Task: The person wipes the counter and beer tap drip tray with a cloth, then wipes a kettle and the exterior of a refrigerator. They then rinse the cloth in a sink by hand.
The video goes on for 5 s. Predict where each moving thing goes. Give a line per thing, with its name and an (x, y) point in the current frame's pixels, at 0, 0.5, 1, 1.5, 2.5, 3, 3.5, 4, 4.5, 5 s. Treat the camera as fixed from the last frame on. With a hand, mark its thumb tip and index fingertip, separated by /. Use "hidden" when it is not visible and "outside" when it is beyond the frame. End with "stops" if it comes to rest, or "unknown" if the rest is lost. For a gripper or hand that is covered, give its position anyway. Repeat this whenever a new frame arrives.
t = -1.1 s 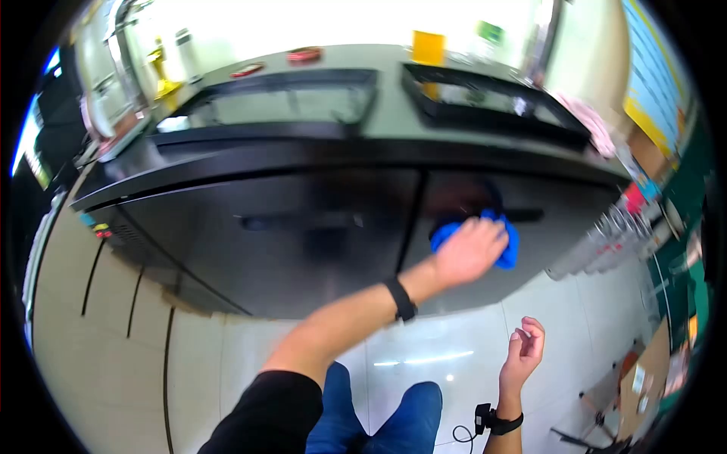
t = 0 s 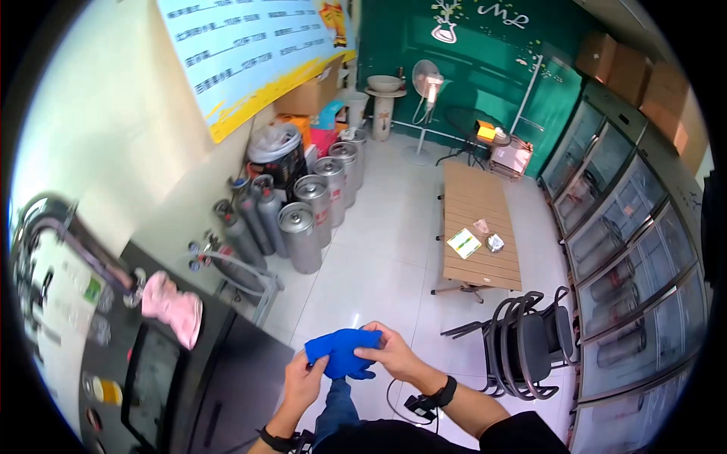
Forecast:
blue cloth: (343, 352) (423, 208) (385, 120) (402, 91) (392, 78) (392, 84) stops
left hand: (326, 353)/(328, 346) (407, 211)/(403, 216) (377, 122)/(378, 123) (399, 91)/(400, 88) (386, 78)/(384, 80) (398, 71)/(400, 69) (397, 72)/(401, 69) (397, 72)/(400, 69) (393, 81)/(392, 80) (385, 81)/(386, 82)
right hand: (357, 348)/(359, 332) (432, 203)/(439, 200) (393, 114)/(392, 116) (411, 88)/(410, 89) (398, 75)/(395, 76) (396, 82)/(394, 84) stops

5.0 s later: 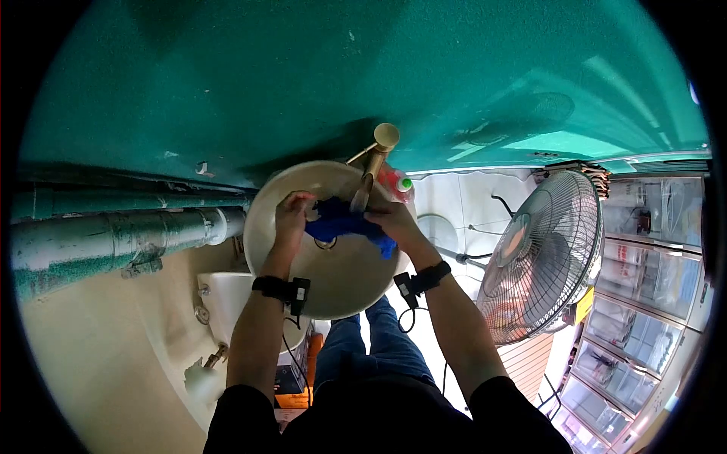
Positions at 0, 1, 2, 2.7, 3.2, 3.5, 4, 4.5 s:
blue cloth: (346, 225) (338, 223) (359, 209) (362, 222) (356, 223) (355, 219) (361, 214) (353, 220)
left hand: (312, 197)/(317, 196) (324, 199)/(335, 195) (349, 196)/(356, 193) (340, 202)/(348, 198) (344, 203)/(348, 197) (342, 197)/(352, 193) (364, 221)/(354, 198) (334, 195)/(335, 189)
right hand: (362, 221)/(363, 209) (354, 205)/(340, 206) (359, 209)/(352, 208) (355, 204)/(348, 203) (357, 200)/(351, 203) (354, 205)/(348, 203) (363, 196)/(355, 196) (366, 201)/(357, 202)

